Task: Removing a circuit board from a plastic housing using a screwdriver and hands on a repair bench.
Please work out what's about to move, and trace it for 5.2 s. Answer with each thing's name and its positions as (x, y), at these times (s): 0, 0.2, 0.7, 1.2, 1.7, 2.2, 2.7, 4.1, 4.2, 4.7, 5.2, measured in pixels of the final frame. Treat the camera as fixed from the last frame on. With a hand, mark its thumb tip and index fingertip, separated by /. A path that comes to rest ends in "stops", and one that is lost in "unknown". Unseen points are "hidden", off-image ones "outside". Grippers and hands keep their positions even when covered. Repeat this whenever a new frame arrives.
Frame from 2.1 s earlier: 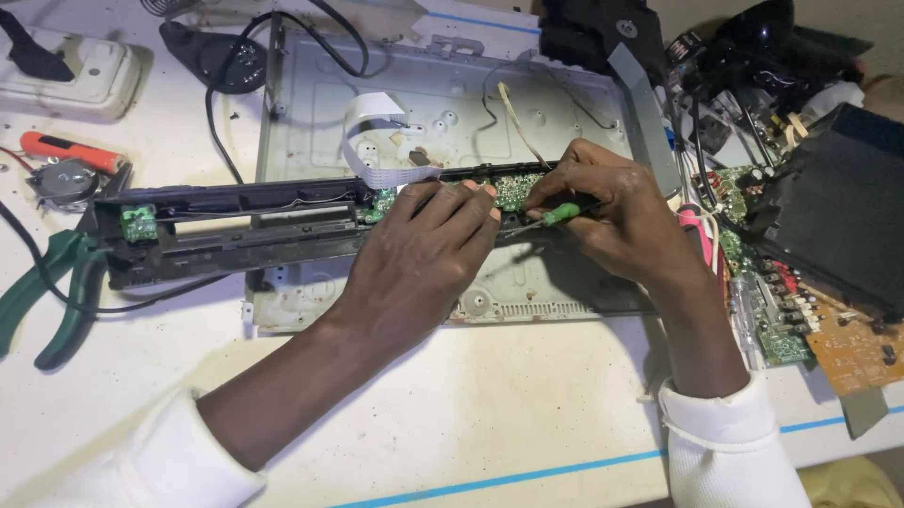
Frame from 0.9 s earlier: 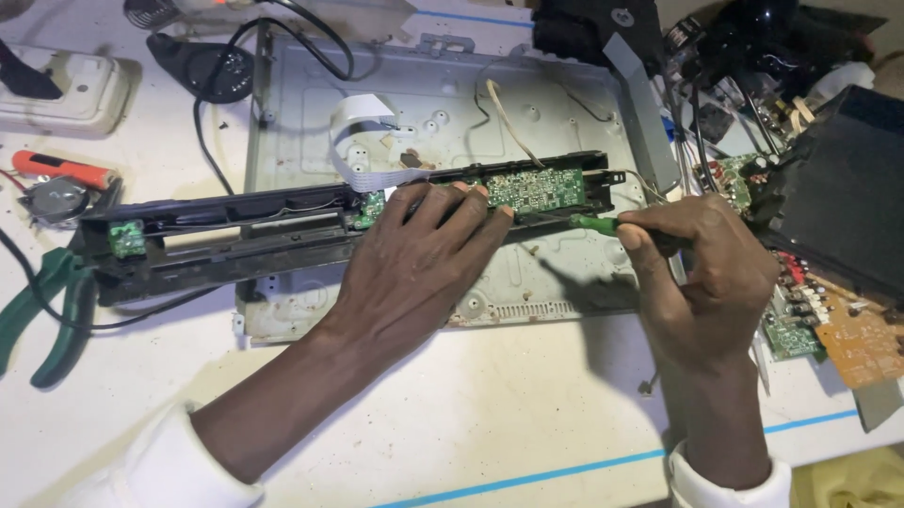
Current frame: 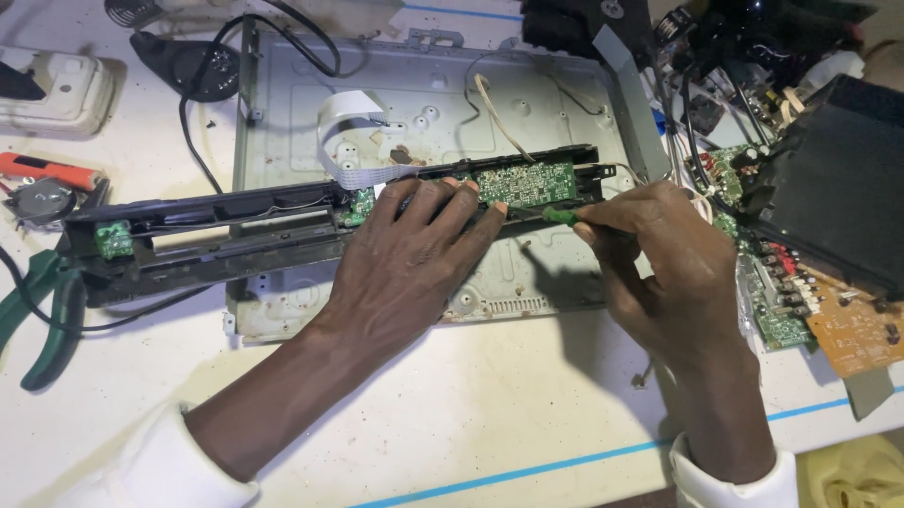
green-handled screwdriver: (564, 216) (566, 211) (556, 215) (554, 210) (540, 205) (536, 305) (572, 244) (550, 200) (556, 201) (544, 206) (544, 198)
left hand: (462, 229)/(497, 208) (452, 232)/(493, 209) (447, 238)/(488, 208) (448, 235)/(480, 208) (445, 236)/(481, 205) (447, 236)/(480, 209) (449, 234)/(485, 210) (448, 241)/(484, 210) (449, 241)/(483, 212) (450, 233)/(477, 209) (450, 233)/(480, 212)
right hand: (581, 226)/(587, 218) (589, 219)/(596, 215) (580, 216)/(586, 213) (543, 208)/(605, 213) (560, 202)/(591, 184) (555, 251)/(565, 234) (591, 273)/(577, 236) (559, 202)/(598, 196) (594, 222)/(578, 183) (554, 212)/(583, 195) (598, 230)/(564, 189)

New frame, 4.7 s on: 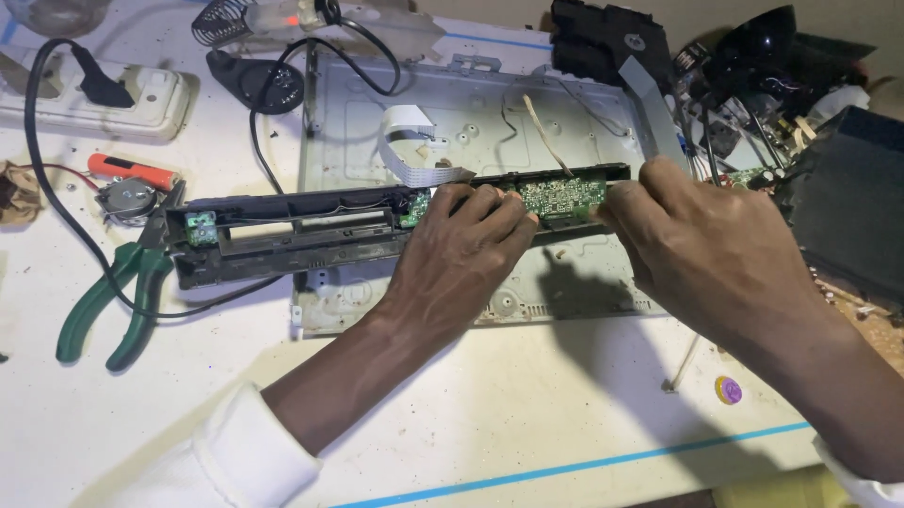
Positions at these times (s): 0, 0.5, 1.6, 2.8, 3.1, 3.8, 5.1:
green-handled screwdriver: (590, 214) (591, 208) (570, 211) (572, 209) (634, 145) (564, 182) (577, 174)
long black plastic housing with green circuit board: (401, 226) (402, 224) (404, 225) (420, 217) stops
left hand: (497, 239)/(525, 217) (497, 239)/(527, 220) (492, 237)/(524, 214) (498, 241)/(521, 233) (351, 109)/(403, 105) (272, 116)/(277, 83) (266, 99)/(288, 86)
right hand: (600, 220)/(627, 205) (640, 238)/(611, 199) (600, 226)/(589, 203) (595, 220)/(590, 200) (660, 144)/(664, 139) (588, 193)/(592, 178) (599, 189)/(604, 168)

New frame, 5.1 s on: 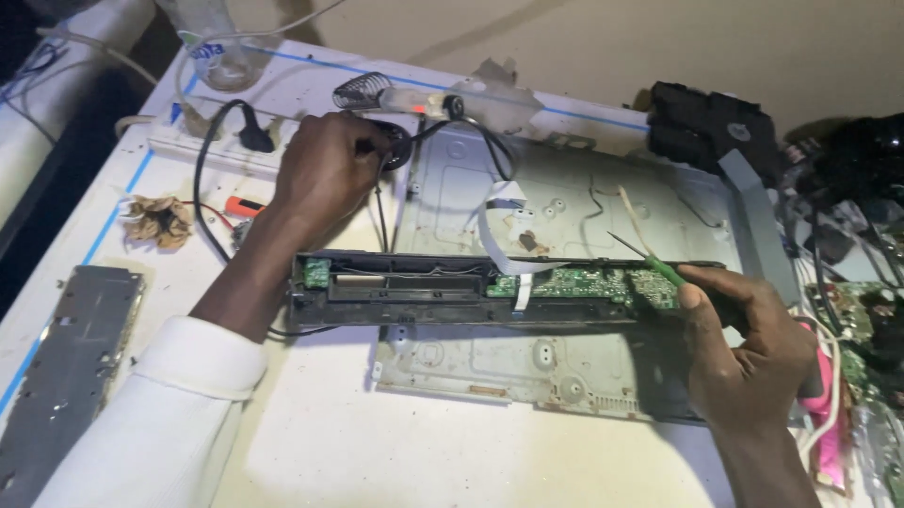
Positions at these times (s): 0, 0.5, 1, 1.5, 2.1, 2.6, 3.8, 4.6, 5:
green-handled screwdriver: (665, 271) (676, 272) (677, 270) (672, 272) (864, 252) (698, 370) (739, 302) (725, 296) (833, 304)
left hand: (374, 160)/(395, 149) (388, 165)/(395, 152) (369, 159)/(388, 150) (374, 163)/(390, 146) (306, 100)/(325, 120) (635, 351)/(624, 329) (532, 339)/(583, 316) stops
right hand: (689, 292)/(696, 269) (702, 293)/(706, 271) (702, 287)/(709, 271) (696, 293)/(701, 271) (887, 284)/(872, 242) (662, 362)/(652, 336) (723, 269)/(732, 269) (710, 268)/(723, 270) (777, 281)/(774, 278)

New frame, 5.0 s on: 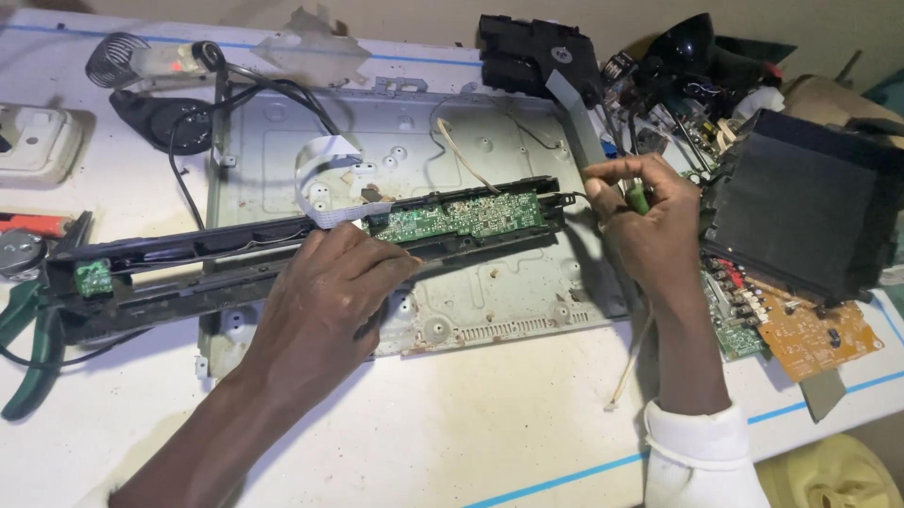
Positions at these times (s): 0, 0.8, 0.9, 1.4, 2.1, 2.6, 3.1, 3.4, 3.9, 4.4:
green-handled screwdriver: (637, 198) (597, 201) (592, 200) (601, 203) (616, 192) (599, 203) (630, 182) (635, 175) (634, 165) (601, 242)
long black plastic housing with green circuit board: (319, 255) (318, 257) (316, 258) (316, 260) (321, 259) (327, 253) (321, 261) (320, 263) (317, 264) (317, 274)
left hand: (382, 298)/(421, 261) (370, 309)/(423, 264) (373, 308)/(422, 266) (380, 303)/(422, 266) (380, 299)/(422, 270) (366, 301)/(412, 276) (388, 303)/(411, 283) (389, 305)/(413, 284) (395, 303)/(412, 288) (399, 308)/(408, 306)
right hand: (593, 187)/(590, 186) (563, 188)/(575, 191) (562, 182)/(574, 185) (556, 201)/(567, 199) (568, 198)/(578, 197) (562, 206)/(580, 215) (601, 184)/(600, 194) (608, 178)/(601, 194) (629, 187)/(635, 154) (559, 250)/(569, 245)

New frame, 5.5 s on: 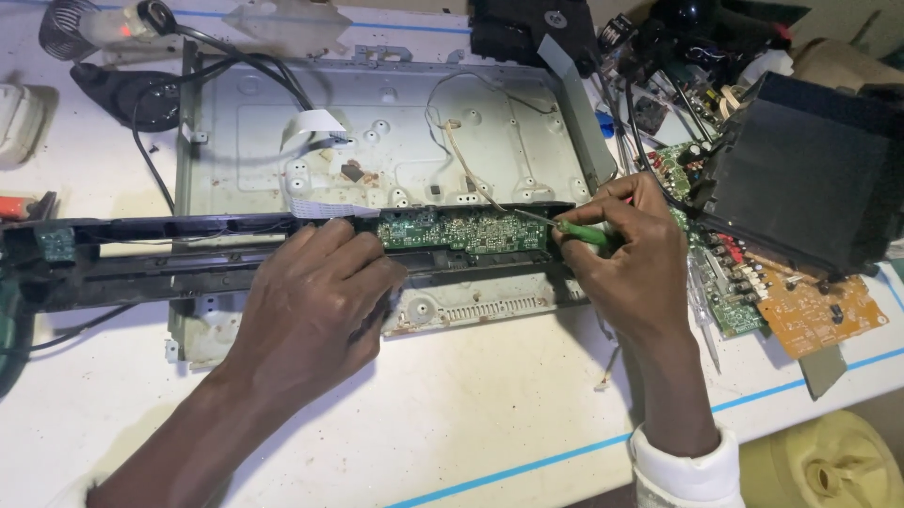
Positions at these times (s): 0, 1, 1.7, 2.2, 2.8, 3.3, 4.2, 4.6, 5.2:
green-handled screwdriver: (583, 233) (617, 205) (621, 198) (644, 171) (608, 211) (609, 213) (603, 213) (598, 204) (605, 198)
left hand: (377, 293)/(396, 278) (393, 278)/(398, 271) (419, 268)/(432, 257) (503, 230)/(493, 199) (506, 225)/(486, 194) (482, 212)/(493, 195) (462, 208)/(487, 207) (471, 205)/(485, 209) (457, 211)/(486, 207)
right hand: (563, 236)/(567, 220) (591, 200)/(597, 208) (607, 206)/(616, 191) (637, 189)/(669, 181) (638, 200)/(646, 204) (634, 198)/(642, 205) (625, 196)/(637, 207) (613, 191)/(625, 200) (610, 213)/(601, 183)

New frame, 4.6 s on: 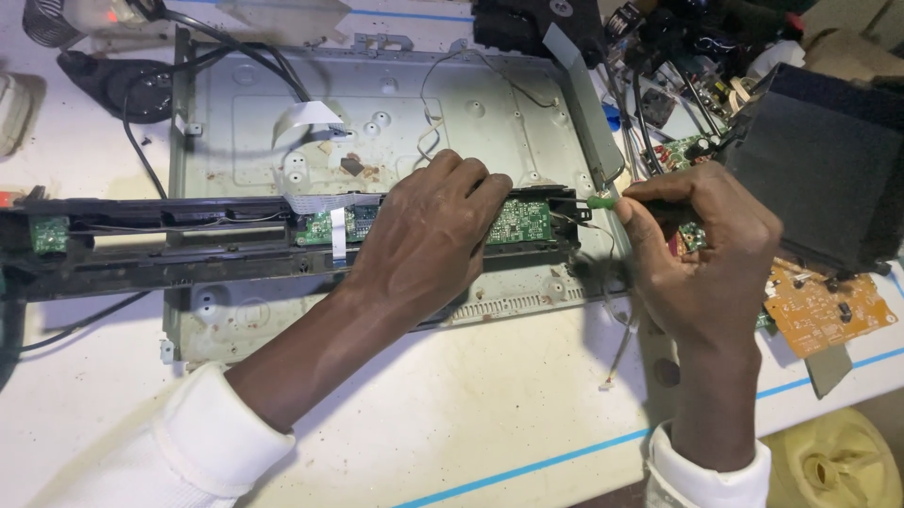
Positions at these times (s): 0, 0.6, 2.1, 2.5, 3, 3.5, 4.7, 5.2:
green-handled screwdriver: (605, 202) (612, 196) (618, 281) (552, 181) (533, 236) (522, 238) (515, 219) (520, 214)
long black plastic housing with green circuit board: (291, 243) (292, 240) (278, 235) (267, 233) (289, 226) stops
left hand: (472, 201)/(487, 205) (458, 207)/(488, 203) (496, 169)/(502, 160) (408, 202)/(414, 240) (424, 244)/(408, 253) (407, 248)/(416, 248) (400, 262)/(414, 254) (390, 258)/(415, 247)
right hand: (621, 188)/(633, 198) (617, 211)/(609, 181) (545, 211)/(556, 210) (563, 218)/(516, 203) (549, 265)/(540, 231) (540, 261)/(531, 234) (521, 249)/(503, 187) (506, 224)/(541, 207)

